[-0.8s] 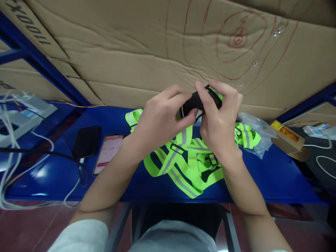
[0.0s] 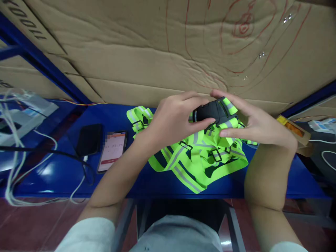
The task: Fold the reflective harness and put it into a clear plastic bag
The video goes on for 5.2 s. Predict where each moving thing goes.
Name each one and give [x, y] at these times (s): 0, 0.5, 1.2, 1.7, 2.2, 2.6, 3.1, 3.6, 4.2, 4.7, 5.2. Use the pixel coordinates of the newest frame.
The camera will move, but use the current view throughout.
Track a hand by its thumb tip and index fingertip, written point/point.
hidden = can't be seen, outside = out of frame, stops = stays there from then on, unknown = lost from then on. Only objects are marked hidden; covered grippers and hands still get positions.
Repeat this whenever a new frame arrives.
neon green reflective harness: [197, 143] [201, 143] [208, 131] [211, 126] [213, 126] [214, 132] [211, 136] [222, 132] [210, 133] [206, 134] [207, 123]
left hand: [211, 118]/[212, 105] [214, 97]/[214, 96] [212, 95]/[220, 101] [219, 89]/[226, 100] [230, 114]/[227, 101] [229, 121]/[231, 111] [212, 120]/[214, 116] [229, 129]/[235, 124] [225, 99]/[239, 124] [223, 101]/[224, 115] [217, 91]/[226, 100]
right hand: [217, 139]/[210, 97] [224, 103]/[215, 118] [237, 83]/[223, 93] [239, 79]/[229, 89] unknown

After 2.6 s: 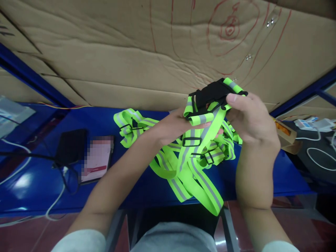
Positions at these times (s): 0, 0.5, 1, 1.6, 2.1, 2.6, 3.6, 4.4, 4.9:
neon green reflective harness: [202, 137] [199, 141] [210, 136] [198, 138] [194, 138] [195, 128] [192, 118] [206, 103] [212, 104]
left hand: [216, 125]/[220, 114] [201, 123]/[203, 119] [217, 133]/[223, 127] [211, 102]/[227, 128] [210, 104]/[213, 118] [203, 94]/[213, 103] [209, 119]/[216, 113] [213, 121]/[219, 109] [216, 128]/[228, 119]
right hand: [222, 96]/[215, 106] [259, 96]/[218, 117] [230, 88]/[224, 93] [226, 100]/[210, 92] [220, 115]/[209, 116] [207, 104]/[209, 84] [227, 95]/[215, 75] [218, 98]/[218, 90] [214, 102]/[227, 78]

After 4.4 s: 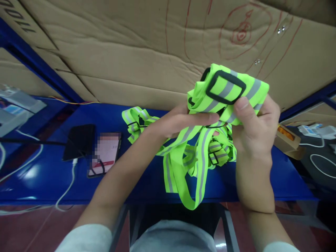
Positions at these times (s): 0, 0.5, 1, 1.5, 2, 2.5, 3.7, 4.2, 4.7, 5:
neon green reflective harness: [220, 105] [227, 106] [203, 118] [210, 113] [219, 97] [223, 95] [228, 101] [227, 99] [215, 104] [219, 107]
left hand: [227, 122]/[231, 111] [230, 129]/[239, 121] unknown
right hand: [235, 100]/[233, 93] [230, 104]/[246, 83] [224, 124]/[208, 104] [214, 123]/[219, 90] [224, 103]/[234, 77] [225, 102]/[241, 77] [243, 108]/[237, 88] [229, 107]/[252, 77] unknown

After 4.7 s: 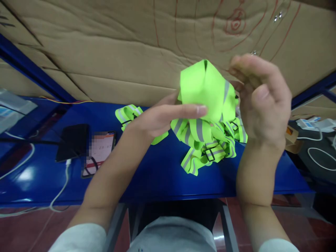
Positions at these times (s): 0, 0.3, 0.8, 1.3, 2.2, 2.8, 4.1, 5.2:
neon green reflective harness: [206, 98] [210, 101] [228, 79] [239, 74] [251, 74] [248, 77] [217, 94] [199, 100]
left hand: [210, 110]/[214, 105] [216, 117]/[218, 96] [220, 116]/[210, 92] [211, 98]/[204, 98] [203, 114]/[197, 113] [202, 118]/[197, 116] [220, 115]/[217, 114] [199, 86]/[205, 96]

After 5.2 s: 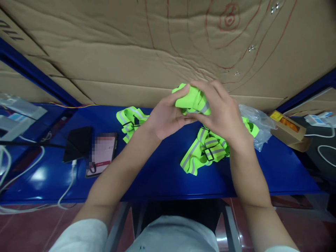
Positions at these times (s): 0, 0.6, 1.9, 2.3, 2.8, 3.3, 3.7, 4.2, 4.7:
neon green reflective harness: [193, 99] [243, 76] [210, 123] [221, 117] [217, 119] [201, 132] [196, 138] [194, 137] [190, 142]
clear plastic zip bag: [189, 115] [189, 115] [178, 120] [181, 120] [175, 121] [164, 129] [158, 127] [155, 129] [157, 132]
left hand: [191, 85]/[199, 95] [218, 153]/[218, 141] [189, 141]/[192, 141] [178, 138]/[195, 123] [180, 152]/[200, 127] [192, 142]/[198, 114] [181, 151]/[190, 122] [182, 149]/[189, 121] [183, 147]/[190, 122]
right hand: [189, 115]/[186, 84] [235, 94]/[262, 64] [214, 124]/[213, 119] [223, 117]/[222, 115] [218, 120]/[217, 115] [202, 132]/[204, 123] [192, 141]/[195, 130] [191, 139]/[195, 129] [187, 141]/[187, 133]

